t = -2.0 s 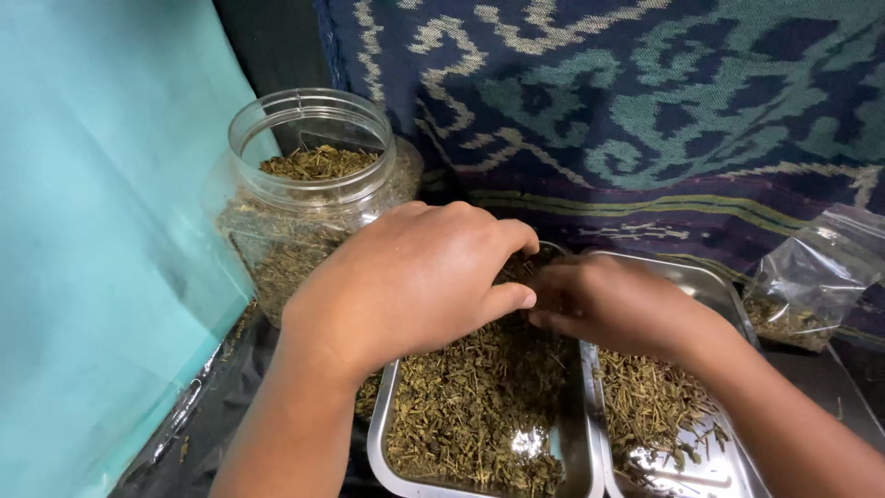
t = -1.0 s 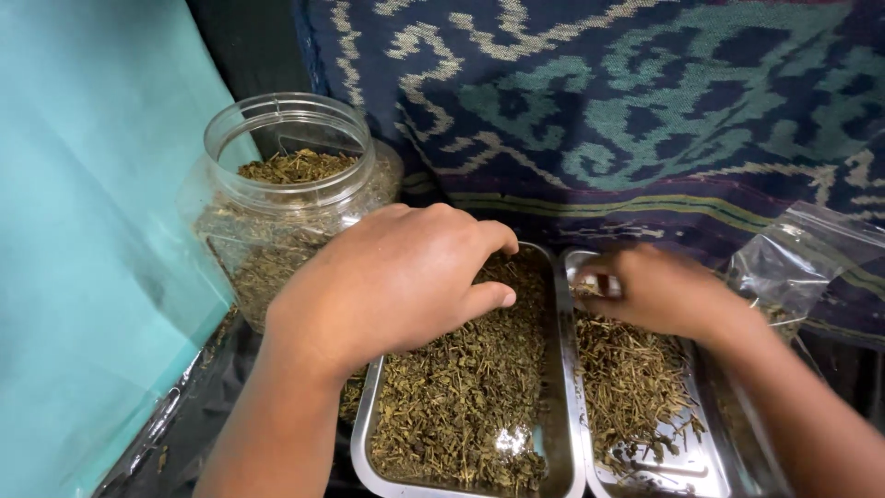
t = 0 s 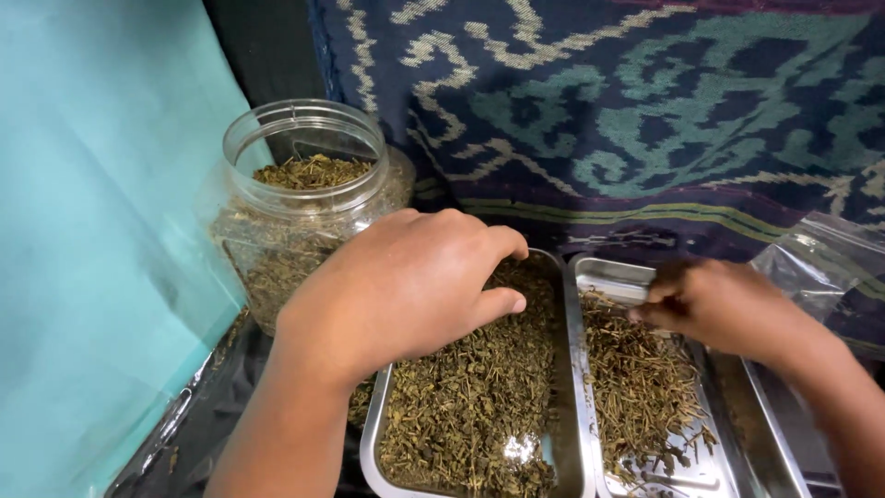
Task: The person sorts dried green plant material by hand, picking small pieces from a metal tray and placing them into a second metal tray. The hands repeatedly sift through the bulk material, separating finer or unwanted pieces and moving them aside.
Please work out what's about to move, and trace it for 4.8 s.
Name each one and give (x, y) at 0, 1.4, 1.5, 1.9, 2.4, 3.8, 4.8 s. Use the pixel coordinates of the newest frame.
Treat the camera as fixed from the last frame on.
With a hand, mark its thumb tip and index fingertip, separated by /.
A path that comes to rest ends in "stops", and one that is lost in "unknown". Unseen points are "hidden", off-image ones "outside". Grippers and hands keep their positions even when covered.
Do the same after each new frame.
right hand: (636, 319)/(643, 320) (487, 397)/(456, 374) (472, 392)/(485, 389) (586, 356)/(572, 346) (490, 336)/(486, 330) (485, 298)/(472, 276) (503, 277)/(499, 289)

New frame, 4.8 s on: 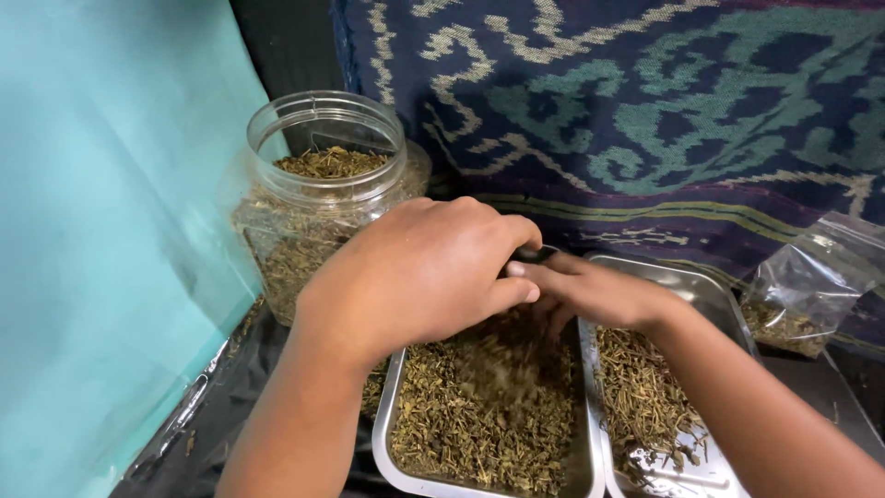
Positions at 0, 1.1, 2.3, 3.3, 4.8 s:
left hand: (526, 289)/(534, 240) (527, 288)/(514, 274) (527, 292)/(529, 251) (527, 289)/(507, 279) (518, 306)/(491, 288)
right hand: (515, 268)/(510, 281) (550, 346)/(540, 338) (512, 340)/(517, 317) (502, 442)/(516, 413) (737, 413)/(703, 358)

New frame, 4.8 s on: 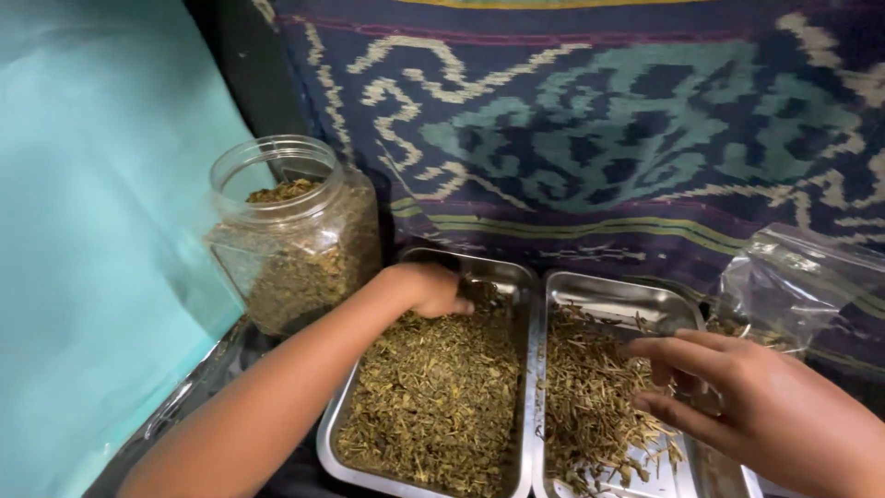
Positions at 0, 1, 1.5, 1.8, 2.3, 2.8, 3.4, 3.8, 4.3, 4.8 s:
left hand: (474, 311)/(456, 296) (459, 350)/(458, 331) (493, 296)/(481, 285) (490, 272)/(451, 256) (500, 248)/(496, 303) (496, 303)/(475, 303) (430, 373)/(417, 359) (458, 335)/(453, 340) (450, 343)/(464, 326) (455, 385)/(481, 365)

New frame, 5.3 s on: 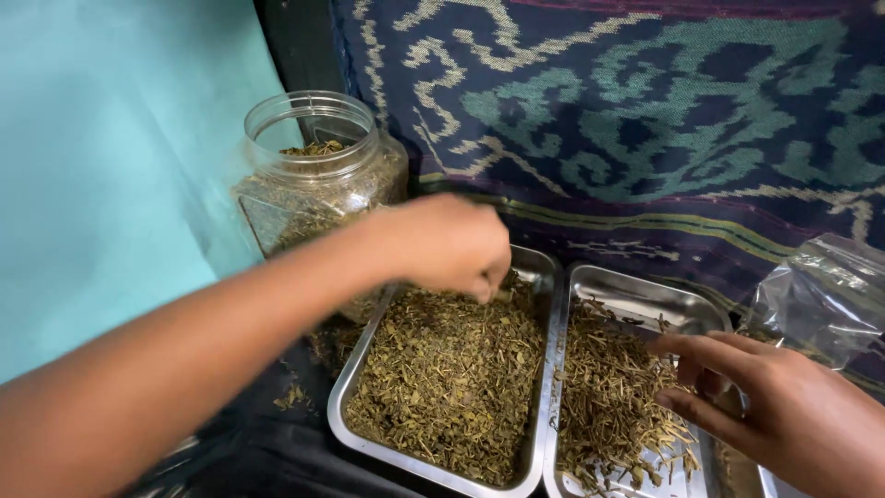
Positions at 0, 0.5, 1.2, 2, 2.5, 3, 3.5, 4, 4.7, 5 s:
handful of dried green leaves: (487, 288) (341, 85) hidden hidden hidden hidden hidden hidden hidden hidden
handful of dried green leaves: hidden hidden hidden hidden hidden (467, 276) (477, 279) (381, 75) (326, 88) (335, 111)
left hand: (483, 302)/(482, 296) (328, 108)/(325, 94) (453, 269)/(457, 257) (549, 286)/(523, 287) (552, 294)/(534, 291) (559, 267)/(531, 258) (527, 309)/(489, 294) (451, 22)/(374, 49) (377, 21)/(348, 67) (386, 40)/(358, 90)

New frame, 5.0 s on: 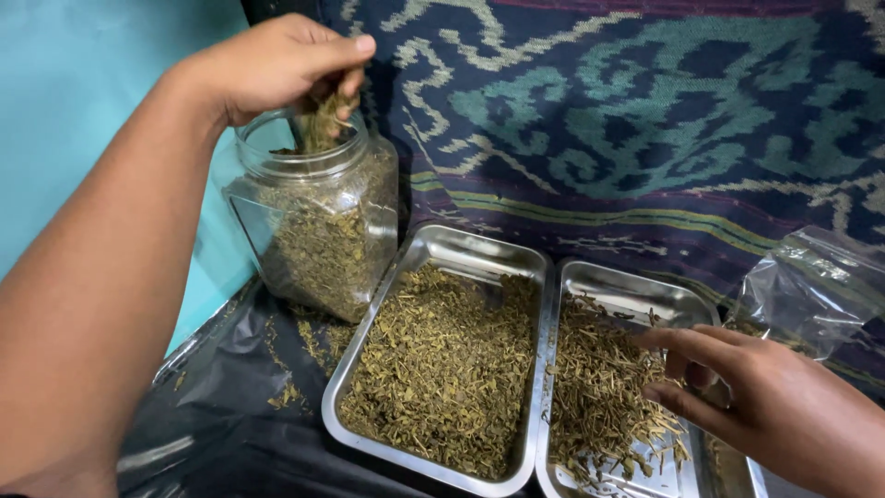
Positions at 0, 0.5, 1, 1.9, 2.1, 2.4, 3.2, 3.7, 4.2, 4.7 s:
left hand: (374, 46)/(347, 96) (488, 340)/(474, 321) (461, 327)/(475, 297) (445, 308)/(463, 274) (445, 306)/(462, 276) (447, 304)/(468, 265) (433, 290)/(446, 269) (439, 295)/(455, 262) stops
right hand: (653, 396)/(632, 340) (628, 399)/(621, 346) (527, 369)/(534, 357) (565, 390)/(548, 358) (537, 389)/(527, 368) (565, 407)/(570, 407) (440, 310)/(439, 296) (604, 382)/(588, 356) (512, 389)/(524, 375) (591, 404)/(589, 362)

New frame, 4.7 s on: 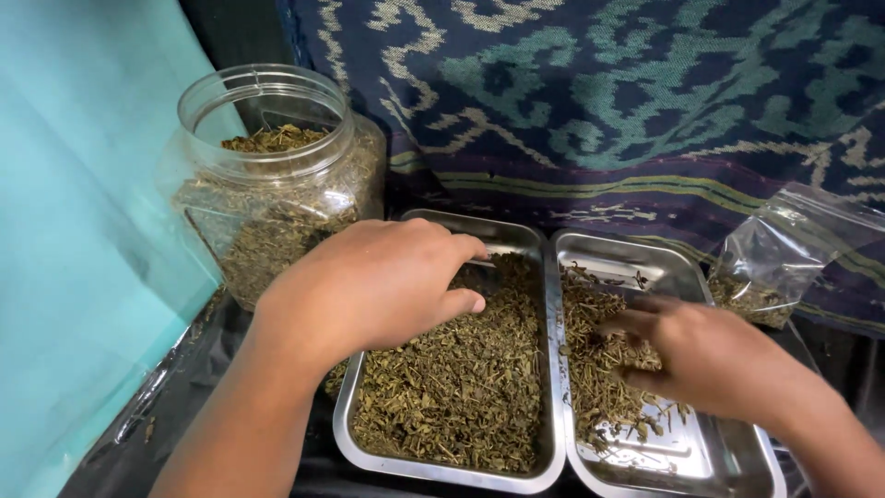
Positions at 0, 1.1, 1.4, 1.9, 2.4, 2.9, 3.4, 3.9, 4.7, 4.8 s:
handful of dried green leaves: hidden hidden hidden hidden hidden hidden (498, 267) (302, 90) hidden hidden
left hand: (476, 302)/(479, 256) (470, 297)/(465, 269) (475, 302)/(465, 272) (472, 289)/(464, 275) (481, 363)/(463, 346) (465, 324)/(478, 344) (490, 286)/(478, 276) (313, 102)/(297, 102) (464, 217)/(499, 177) (474, 266)/(507, 218)
right hand: (612, 381)/(600, 338) (493, 290)/(502, 268) (472, 297)/(478, 307) (518, 275)/(490, 299) (591, 317)/(558, 301) (592, 360)/(568, 338) (576, 370)/(557, 337) (555, 375)/(534, 341) (439, 341)/(409, 327) (430, 341)/(429, 336)

